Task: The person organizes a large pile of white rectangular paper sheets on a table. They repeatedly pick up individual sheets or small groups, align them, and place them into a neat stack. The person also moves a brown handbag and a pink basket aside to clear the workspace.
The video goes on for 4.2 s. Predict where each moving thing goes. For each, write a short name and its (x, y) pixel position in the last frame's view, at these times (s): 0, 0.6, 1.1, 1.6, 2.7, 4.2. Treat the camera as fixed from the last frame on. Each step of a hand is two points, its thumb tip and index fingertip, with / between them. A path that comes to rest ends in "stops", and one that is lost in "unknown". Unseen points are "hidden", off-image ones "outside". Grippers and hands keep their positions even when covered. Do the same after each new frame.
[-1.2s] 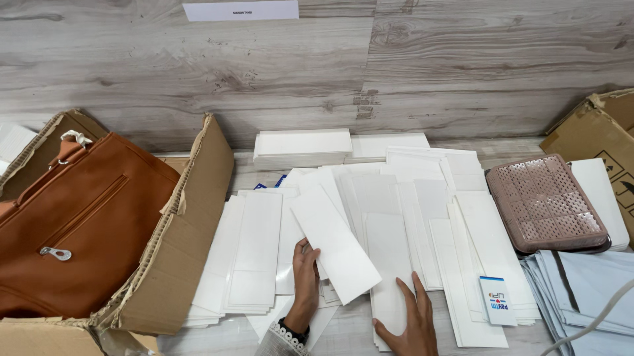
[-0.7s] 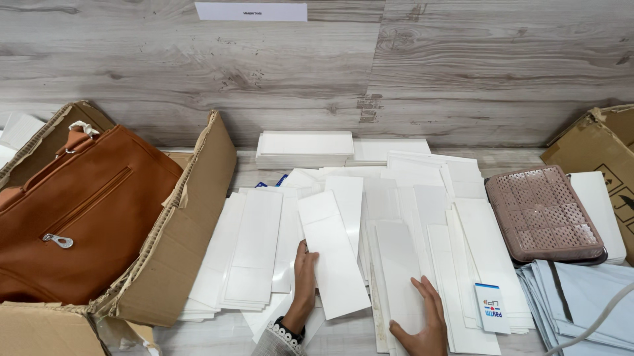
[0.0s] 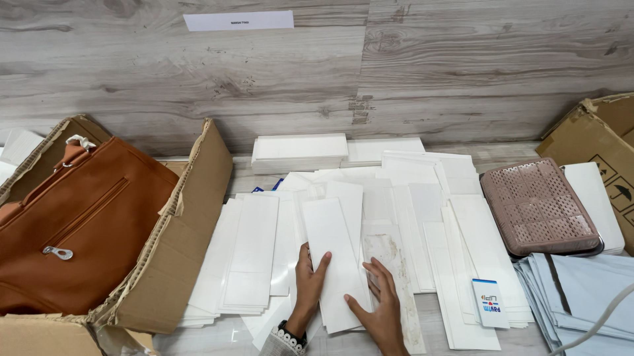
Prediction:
white paper sheets: (335, 263) (356, 276) (355, 281) (355, 289) (405, 264) (420, 293)
smudged white paper stack: (392, 282) (399, 294) (388, 307) (392, 312) (402, 295) (421, 300)
left hand: (329, 252)/(322, 242) (354, 275)/(327, 253) (347, 292)/(326, 266) (342, 288)/(323, 272) (373, 291)/(383, 300) (399, 297)/(397, 285)
right hand: (345, 295)/(364, 263) (399, 314)/(418, 286) (383, 323)/(400, 297) (393, 322)/(405, 297) (407, 293)/(426, 273) (404, 316)/(420, 292)

